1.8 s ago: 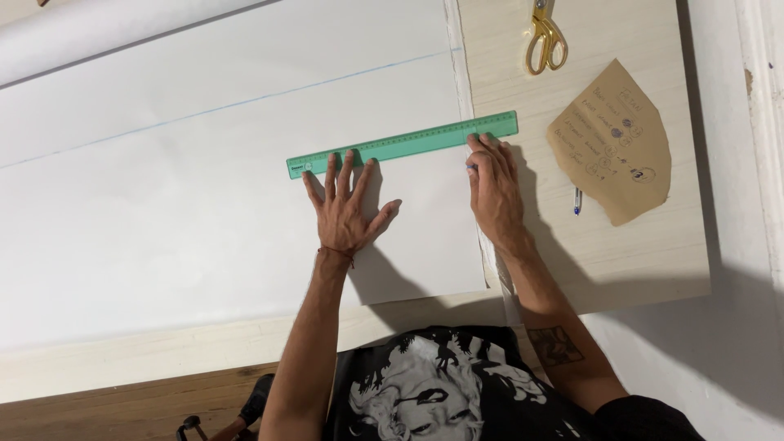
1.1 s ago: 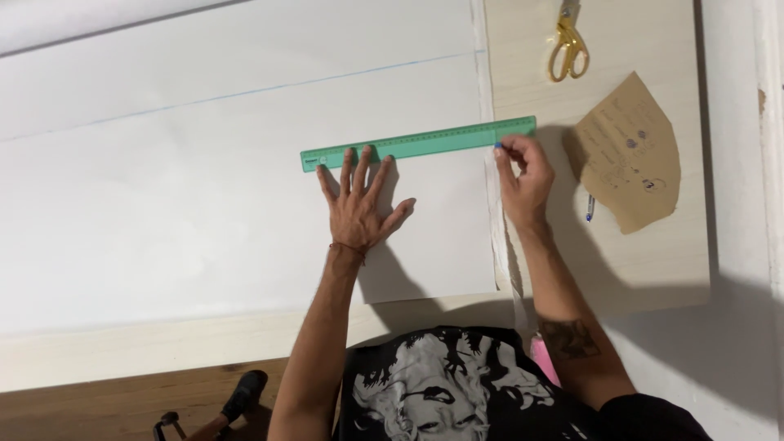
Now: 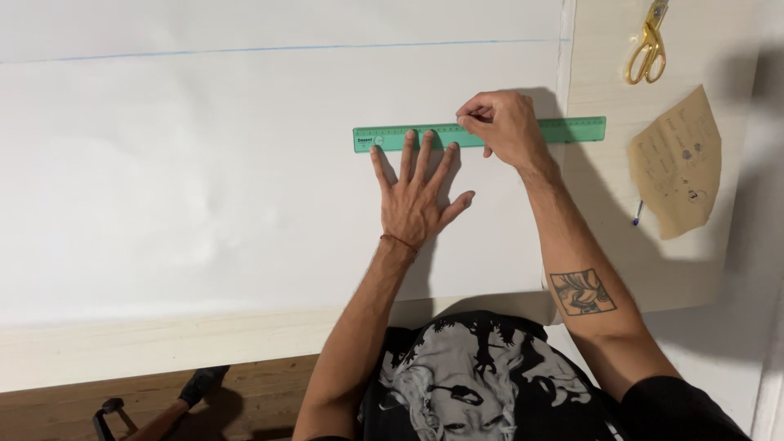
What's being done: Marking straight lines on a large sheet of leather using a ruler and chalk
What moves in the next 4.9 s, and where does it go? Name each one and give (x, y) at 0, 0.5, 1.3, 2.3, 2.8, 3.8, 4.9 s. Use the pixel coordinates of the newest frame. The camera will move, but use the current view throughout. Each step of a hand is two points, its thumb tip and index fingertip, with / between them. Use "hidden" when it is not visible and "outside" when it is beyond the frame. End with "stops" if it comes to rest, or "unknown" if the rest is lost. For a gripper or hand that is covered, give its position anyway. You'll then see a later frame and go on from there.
right hand: (463, 122)/(459, 118) (459, 120)/(457, 121) (462, 114)/(460, 117) (460, 115)/(457, 121) (383, 115)/(380, 116) (361, 118)/(358, 122) (509, 139)/(519, 134)

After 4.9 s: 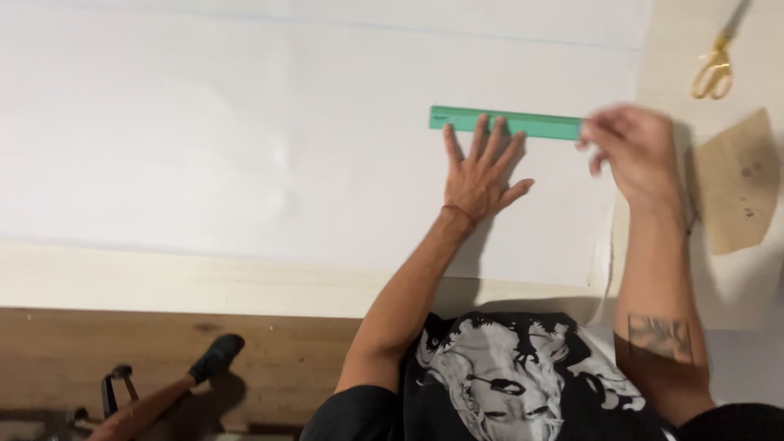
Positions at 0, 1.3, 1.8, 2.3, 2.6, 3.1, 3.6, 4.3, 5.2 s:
green plastic ruler: (537, 126) (362, 127) (364, 123) (368, 116) (369, 116) (369, 116) (367, 114) (362, 118) (355, 115)
small blue chalk: hidden hidden hidden hidden hidden hidden (408, 119) (360, 105) hidden
left hand: (533, 184)/(523, 133) (349, 191)/(335, 134) (352, 189)/(338, 131) (356, 184)/(342, 125) (356, 186)/(342, 125) (354, 185)/(341, 125) (355, 184)/(341, 123) (355, 185)/(343, 125) (352, 182)/(337, 122)
right hand: (581, 127)/(591, 124) (470, 189)/(470, 185) (447, 146)/(447, 149) (452, 137)/(452, 137) (451, 137)/(452, 137) (450, 137)/(451, 137) (409, 120)/(410, 113) (360, 107)/(361, 101) (359, 100)/(357, 101)

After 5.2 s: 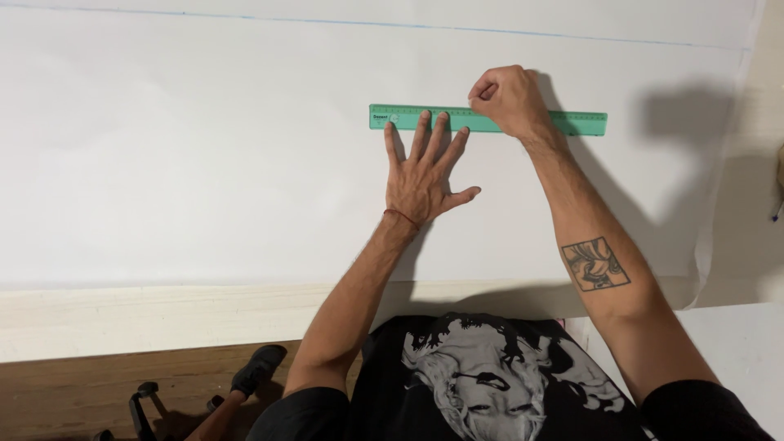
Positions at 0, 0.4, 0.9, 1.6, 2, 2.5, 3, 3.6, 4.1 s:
left hand: (483, 190)/(464, 129) (483, 190)/(463, 130) (481, 191)/(465, 130) (476, 193)/(461, 137) (480, 192)/(462, 137) (479, 192)/(464, 136) (482, 190)/(466, 133) (480, 193)/(464, 130) (467, 195)/(453, 136)
right hand: (474, 102)/(470, 103) (475, 101)/(471, 103) (471, 91)/(469, 92) (378, 106)/(376, 105) (381, 102)/(380, 103) (383, 105)/(379, 105) (384, 99)/(380, 102) (607, 142)/(614, 143) (617, 219)/(620, 217)

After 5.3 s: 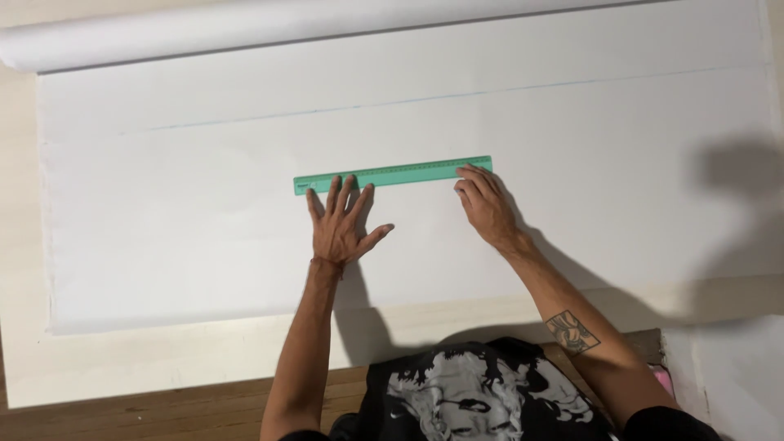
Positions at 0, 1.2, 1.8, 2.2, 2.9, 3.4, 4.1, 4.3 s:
right hand: (457, 189)/(456, 186) (462, 179)/(462, 178) (462, 178)/(462, 177) (462, 178)/(462, 176) (443, 157)/(443, 153) (385, 159)/(383, 153) stops

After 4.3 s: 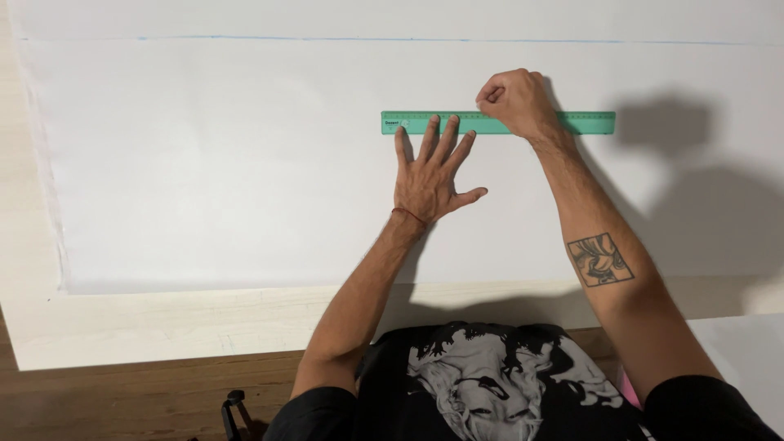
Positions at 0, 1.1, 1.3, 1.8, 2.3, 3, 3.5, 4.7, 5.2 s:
green plastic ruler: (497, 124) (499, 125) (496, 125) (494, 127) (493, 130) (496, 129) (495, 126) (334, 142) (316, 131)
small blue chalk: hidden hidden hidden hidden hidden hidden (562, 98) (447, 182) (433, 176)
left hand: (489, 190)/(470, 132) (488, 191)/(469, 135) (488, 190)/(469, 137) (487, 191)/(469, 138) (488, 193)/(472, 139) (489, 192)/(472, 139) (490, 193)/(477, 135) (321, 208)/(303, 154) (310, 198)/(289, 143)
right hand: (484, 103)/(479, 107) (411, 104)/(411, 102) (394, 105)/(393, 104) (395, 108)/(391, 112) (397, 106)/(393, 108) (396, 106)/(391, 108) (563, 98)/(567, 88) (447, 186)/(446, 176) (402, 163)/(402, 162)

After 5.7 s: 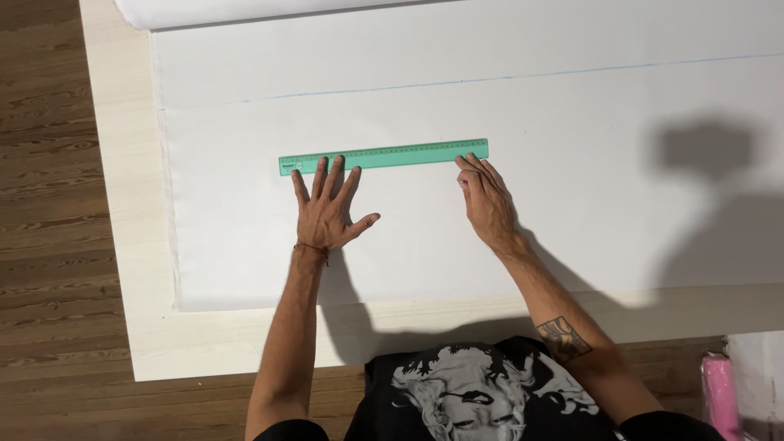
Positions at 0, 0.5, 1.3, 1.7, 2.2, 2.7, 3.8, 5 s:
small blue chalk: (476, 188) (462, 183) (406, 150) (370, 144) (373, 149) (371, 143) hidden hidden
right hand: (459, 182)/(461, 180) (460, 182)/(461, 180) (403, 153)/(405, 146) (370, 147)/(373, 141) (374, 146)/(373, 148) (374, 141)/(372, 143) (313, 149)/(311, 149) (297, 154)/(290, 158)

